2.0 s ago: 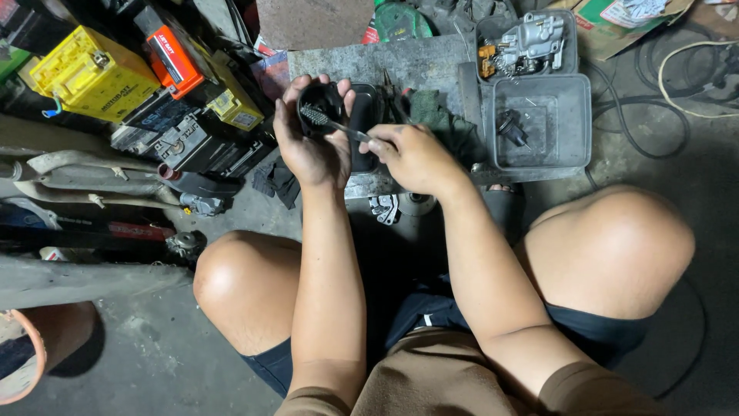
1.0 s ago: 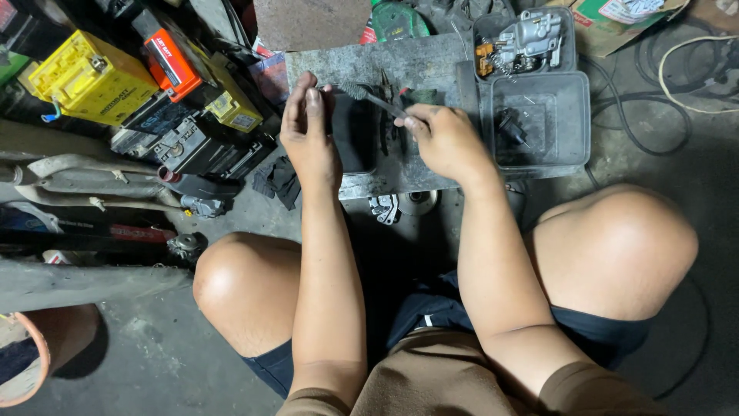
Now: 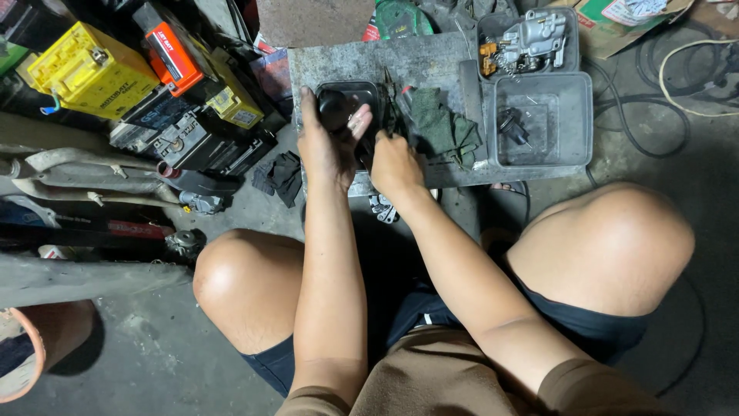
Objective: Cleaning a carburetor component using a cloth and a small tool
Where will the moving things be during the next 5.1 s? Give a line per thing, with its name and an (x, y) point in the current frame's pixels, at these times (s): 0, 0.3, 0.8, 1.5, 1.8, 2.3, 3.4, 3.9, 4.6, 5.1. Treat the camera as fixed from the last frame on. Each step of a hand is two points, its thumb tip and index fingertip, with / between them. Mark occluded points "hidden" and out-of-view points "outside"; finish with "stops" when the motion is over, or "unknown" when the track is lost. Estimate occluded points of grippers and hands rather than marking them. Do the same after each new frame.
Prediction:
round black carburetor cap: (334, 111) (332, 109) (339, 114) (396, 103) (387, 90) hidden hidden hidden (409, 88) (411, 101)
dark green cloth: (442, 125) (442, 125) (439, 117) (553, 105) hidden hidden hidden hidden hidden hidden
left hand: (299, 87)/(337, 97) (291, 96)/(344, 93) (299, 93)/(339, 84) (369, 80)/(403, 67) (365, 81)/(405, 62) (385, 93)/(422, 79) (401, 91)/(408, 72) (402, 98)/(405, 81) (400, 104)/(402, 69) (395, 101)/(397, 72)
right hand: (382, 155)/(378, 143) (381, 136)/(387, 131) (432, 118)/(444, 111) (476, 108)/(478, 62) (421, 119)/(406, 97) (418, 105)/(419, 57) (420, 110)/(416, 69) (411, 137)/(417, 79) (421, 112)/(431, 74) (408, 149)/(429, 78)

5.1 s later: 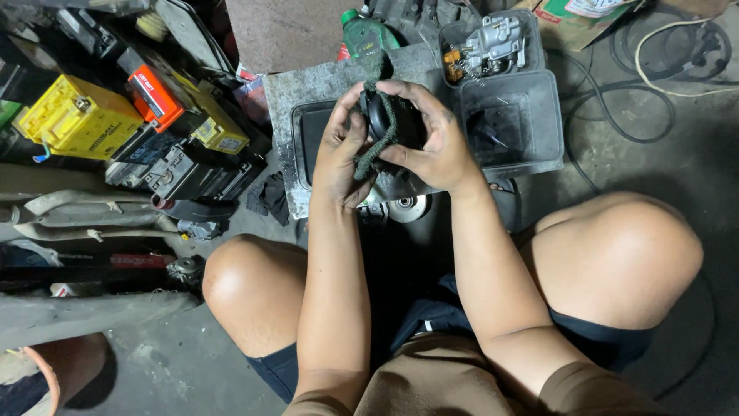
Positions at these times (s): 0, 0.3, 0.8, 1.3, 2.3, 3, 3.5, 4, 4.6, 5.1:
round black carburetor cap: (374, 112) (378, 110) (376, 107) (372, 106) (364, 103) (366, 105) (373, 106) (373, 108) (361, 120) (367, 128)
dark green cloth: (390, 121) (389, 123) (392, 127) (395, 117) (412, 108) (407, 122) (419, 108) stops
left hand: (355, 114)/(360, 86) (375, 120)/(369, 90) (381, 131)/(368, 94) (397, 134)/(369, 85) (334, 105)/(342, 78) (327, 104)/(342, 74) (347, 105)/(355, 78) (352, 113)/(351, 86) (387, 113)/(377, 94) (405, 113)/(391, 105)
right hand: (368, 160)/(381, 90) (373, 145)/(382, 91) (387, 117)/(381, 98) (395, 103)/(389, 96) (427, 82)/(420, 66) (414, 92)/(411, 83) (442, 90)/(453, 54) (426, 109)/(429, 74) (411, 112)/(422, 81) (402, 109)/(417, 89)

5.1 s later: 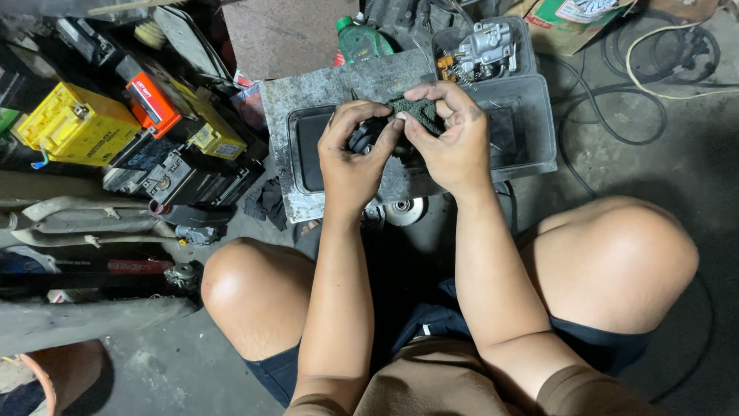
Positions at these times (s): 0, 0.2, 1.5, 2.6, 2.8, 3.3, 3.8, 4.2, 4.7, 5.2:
round black carburetor cap: (365, 135) (365, 136) (373, 134) (356, 131) (330, 113) (341, 121) (353, 130) (342, 130) (327, 130) (325, 127)
dark green cloth: (415, 119) (415, 120) (407, 113) (359, 106) (344, 101) (363, 108) (365, 109) (338, 116) (339, 116) (362, 129)
left hand: (402, 120)/(389, 114) (400, 120)/(392, 115) (313, 107)/(379, 93) (342, 117)/(349, 82) (322, 114)/(333, 76) (337, 120)/(349, 81) (335, 127)/(347, 87) (318, 134)/(324, 108) (317, 130)/(329, 105) (294, 123)/(304, 106)
right hand: (400, 117)/(413, 98) (398, 117)/(410, 100) (394, 120)/(399, 99) (374, 125)/(353, 97) (364, 151)/(342, 114) (348, 134)/(360, 111) (362, 106)/(368, 99) (332, 127)/(321, 104) (339, 127)/(332, 98) (337, 155)/(348, 115)

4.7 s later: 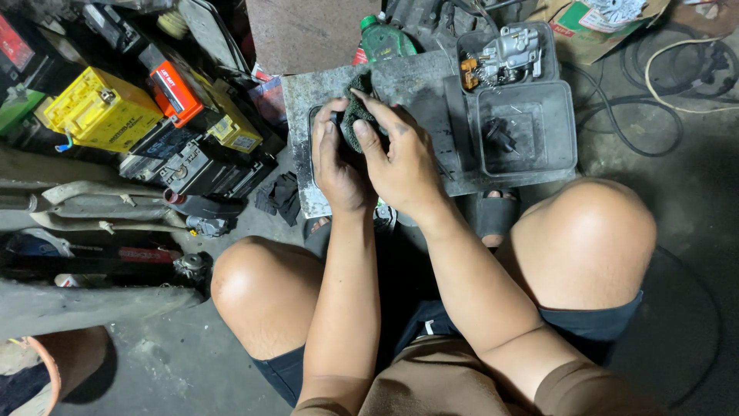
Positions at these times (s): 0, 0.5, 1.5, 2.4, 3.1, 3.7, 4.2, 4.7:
round black carburetor cap: (344, 127) (342, 124) (368, 102) hidden (389, 116) (392, 122) (346, 115) (349, 117)
dark green cloth: (358, 113) (379, 128) (411, 119) (401, 121) (416, 133) (416, 108) (375, 124) (378, 127)
left hand: (334, 127)/(347, 101) (312, 118)/(323, 102) (336, 117)/(342, 70) (383, 117)/(387, 77) (405, 143)/(388, 91) (383, 132)/(388, 97) (344, 129)/(351, 79) (341, 118)/(365, 84)
right hand: (358, 124)/(351, 95) (353, 153)/(366, 112) (402, 107)/(404, 93) (393, 119)/(406, 107) (398, 120)/(415, 114) (403, 97)/(406, 83) (360, 159)/(358, 82) (371, 157)/(368, 97)

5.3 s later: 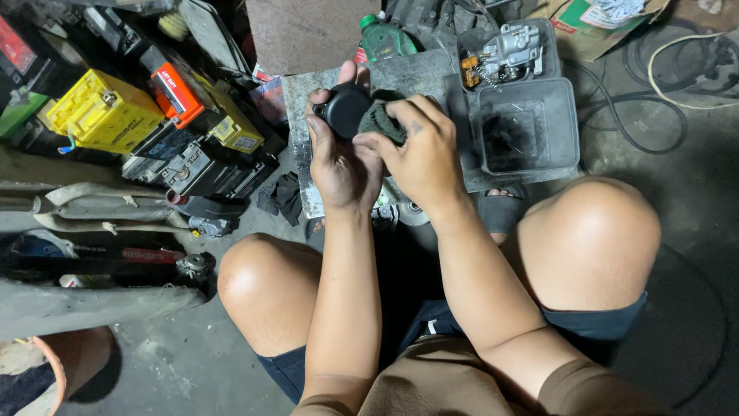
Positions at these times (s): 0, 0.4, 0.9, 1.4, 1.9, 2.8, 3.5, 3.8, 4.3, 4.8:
round black carburetor cap: (346, 110) (348, 114) (352, 100) (361, 106) (381, 116) (389, 114) (395, 118) (375, 112) (379, 112) (383, 114)
dark green cloth: (382, 122) (397, 130) (399, 130) (414, 130) (419, 116) (416, 153) (429, 144) (413, 137) (420, 167) (430, 126)
left hand: (308, 118)/(325, 94) (302, 115)/(315, 86) (369, 109)/(348, 88) (364, 122)/(349, 76) (380, 134)/(377, 84) (387, 133)/(387, 98) (396, 139)/(394, 99) (377, 133)/(372, 98) (387, 140)/(368, 91) (396, 145)/(374, 96)
right hand: (358, 138)/(381, 114) (388, 119)/(390, 122) (394, 136)/(398, 114) (421, 104)/(411, 83) (429, 98)/(425, 83) (414, 130)/(412, 97) (405, 114)/(423, 103) (401, 140)/(393, 110) (408, 154)/(401, 125) (432, 125)/(432, 89)

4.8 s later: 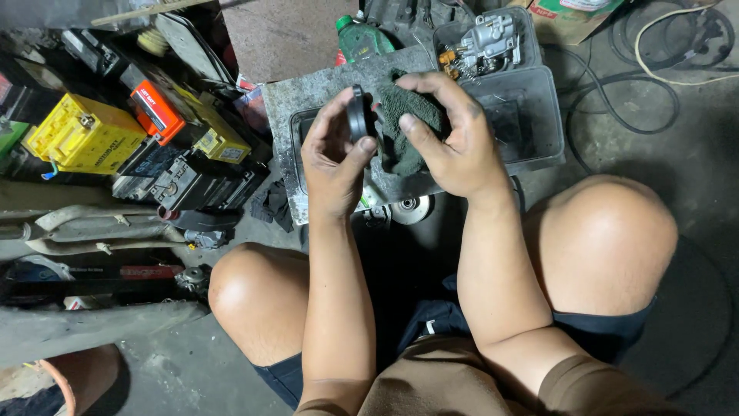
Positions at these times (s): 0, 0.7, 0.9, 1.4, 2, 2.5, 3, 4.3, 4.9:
round black carburetor cap: (359, 116) (345, 124) (339, 114) (341, 111) (366, 139) (393, 135) (370, 119) (331, 102) (342, 117)
dark green cloth: (404, 125) (395, 137) (392, 136) (389, 140) (399, 143) (410, 145) (400, 129) (376, 130) (371, 130)
left hand: (375, 145)/(349, 98) (367, 147)/(318, 97) (348, 141)/(326, 87) (339, 134)/(337, 91) (390, 157)/(380, 120) (399, 166)/(391, 114) (375, 143)/(361, 96) (337, 116)/(306, 95) (362, 136)/(340, 91)
right hand: (405, 123)/(403, 87) (391, 128)/(384, 100) (384, 132)/(387, 107) (374, 128)/(371, 103) (389, 125)/(382, 105) (407, 98)/(409, 85) (384, 150)/(395, 96) (351, 151)/(359, 118) (353, 153)/(360, 112)

